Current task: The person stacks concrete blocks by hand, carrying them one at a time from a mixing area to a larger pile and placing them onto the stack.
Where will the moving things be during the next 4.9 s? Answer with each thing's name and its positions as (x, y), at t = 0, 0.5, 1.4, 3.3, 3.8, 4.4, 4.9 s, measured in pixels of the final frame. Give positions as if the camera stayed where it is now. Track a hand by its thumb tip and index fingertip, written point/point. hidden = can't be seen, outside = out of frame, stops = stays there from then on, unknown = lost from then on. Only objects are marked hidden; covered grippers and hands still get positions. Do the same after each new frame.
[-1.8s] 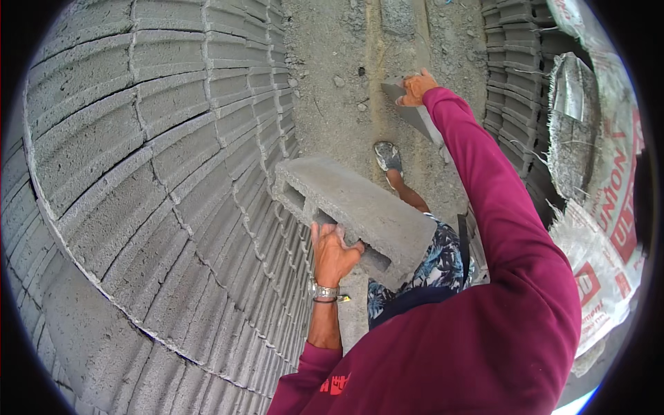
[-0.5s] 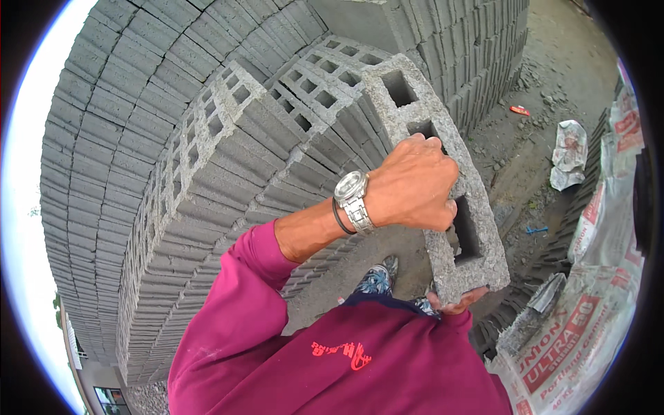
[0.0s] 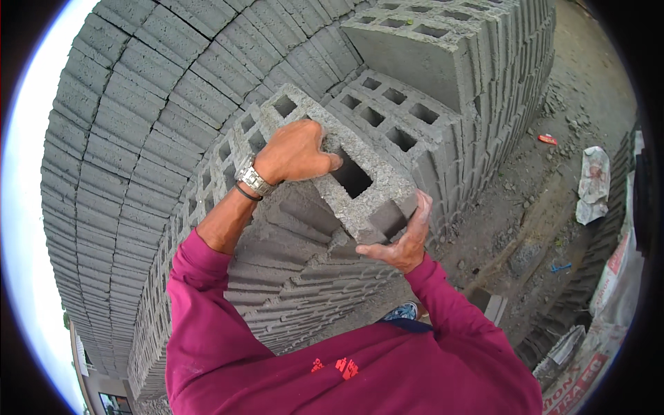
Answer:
gray hollow concrete block: (337, 161) (312, 137) hidden (311, 123) stops
gray hollow concrete block: (486, 307) (486, 307) (476, 313) (486, 140) (366, 106) (352, 82) (345, 83)
left hand: (332, 160)/(305, 152) (306, 125)/(294, 110) (316, 381)/(318, 383) (412, 77)/(374, 57) (338, 96)/(313, 92) (310, 88)/(295, 76) (268, 209)/(262, 203)
right hand: (359, 250)/(418, 190) (331, 204)/(368, 144) (481, 303)/(485, 299) (478, 235)/(486, 175) (436, 190)/(434, 118) (372, 146)/(381, 102) (388, 143)/(394, 106)

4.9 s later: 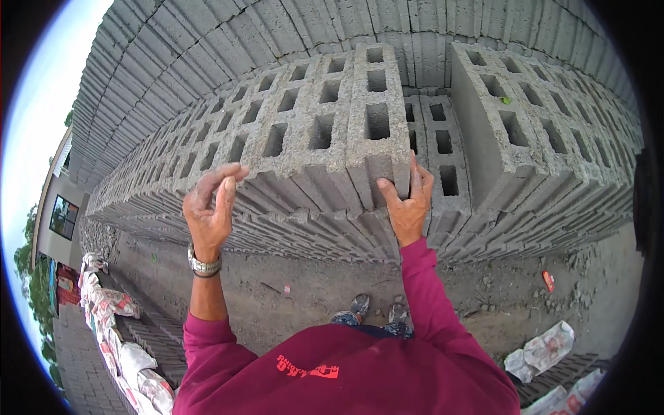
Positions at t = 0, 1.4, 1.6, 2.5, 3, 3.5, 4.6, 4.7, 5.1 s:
left hand: (237, 181)/(239, 171) (149, 268)/(150, 265) (151, 307)/(157, 309) (95, 264)/(98, 262) unknown
right hand: (382, 186)/(415, 159) (155, 259)/(155, 272) (122, 251)/(126, 262) (107, 251)/(110, 249) (116, 255)/(118, 254) (125, 250)/(126, 250) (109, 243)/(110, 244) (108, 241)/(110, 241) (97, 227)/(99, 226)

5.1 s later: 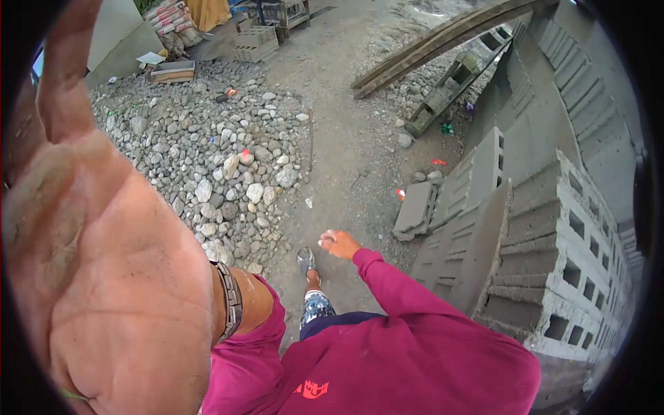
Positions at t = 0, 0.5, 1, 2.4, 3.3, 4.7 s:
right hand: (324, 245)/(327, 239) (418, 227)/(420, 224) (365, 68)/(369, 73) outside outside outside

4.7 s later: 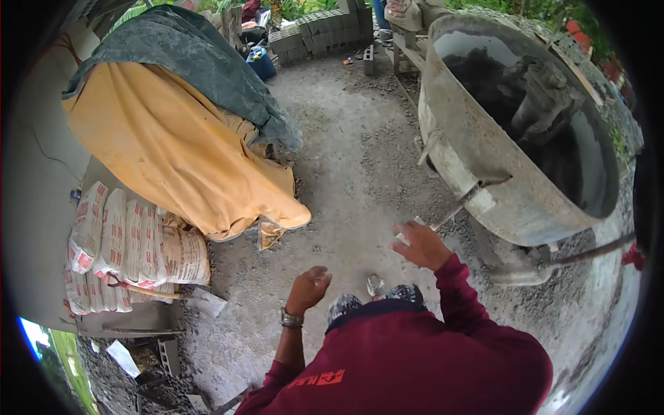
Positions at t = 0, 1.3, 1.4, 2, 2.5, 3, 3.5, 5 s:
gray hollow concrete block: hidden hidden (352, 11) (352, 11) (352, 11) (349, 13) (348, 14) (334, 52)
left hand: (328, 275)/(324, 269) (301, 94)/(302, 99) (300, 86)/(302, 89) (296, 44)/(296, 46) (322, 7)/(322, 10) outside outside (333, 29)/(331, 30)
right hand: (397, 247)/(398, 228) (370, 61)/(373, 66) (362, 42)/(364, 46) (357, 33)/(359, 35) outside outside outside outside

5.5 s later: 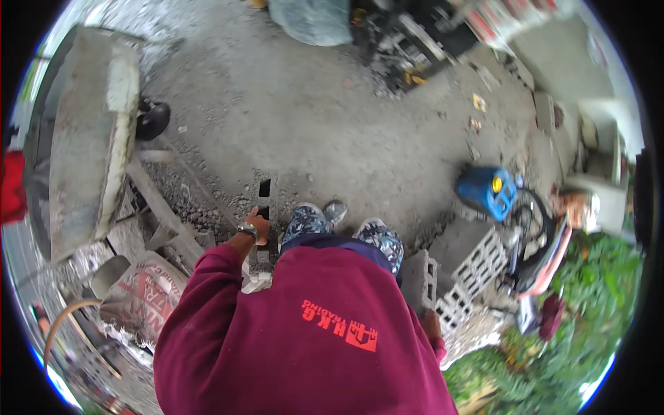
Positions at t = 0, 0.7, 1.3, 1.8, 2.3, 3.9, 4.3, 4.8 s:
gray hollow concrete block: (264, 216) (233, 168) (211, 90) (175, 39) (143, 21) outside outside outside
gray hollow concrete block: (420, 285) (318, 63) outside outside outside outside outside outside
left hand: (259, 240)/(259, 233) (241, 180)/(238, 179) (213, 70)/(216, 76) (174, 23)/(177, 26) (140, 10)/(141, 13) outside outside unknown
right hand: (411, 316)/(422, 313) (323, 63)/(328, 55) outside outside outside outside outside outside

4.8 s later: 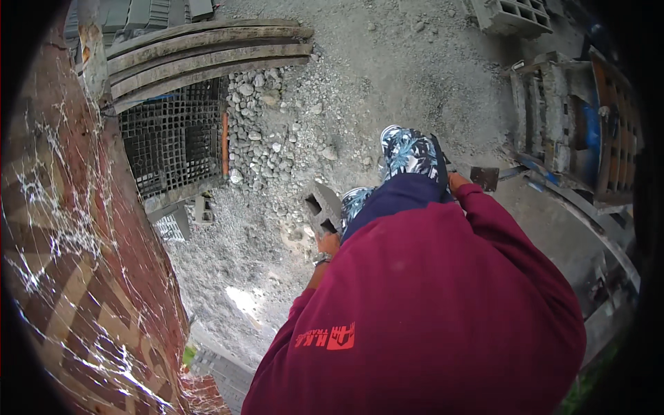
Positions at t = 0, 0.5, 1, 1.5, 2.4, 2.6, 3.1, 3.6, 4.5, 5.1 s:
gray hollow concrete block: (325, 213) (282, 86) (267, 16) outside outside outside outside outside (122, 31) (106, 59)
gray hollow concrete block: (448, 168) (424, 71) outside outside outside outside outside outside (123, 13) hidden
left hand: (336, 239)/(335, 240) (286, 112)/(286, 114) (273, 24)/(277, 26) outside outside outside outside outside (123, 23)/(125, 24) (107, 51)/(109, 52)
right hand: (445, 185)/(443, 181) (428, 89)/(430, 88) outside outside outside outside outside outside (123, 9)/(125, 8) (111, 30)/(112, 30)

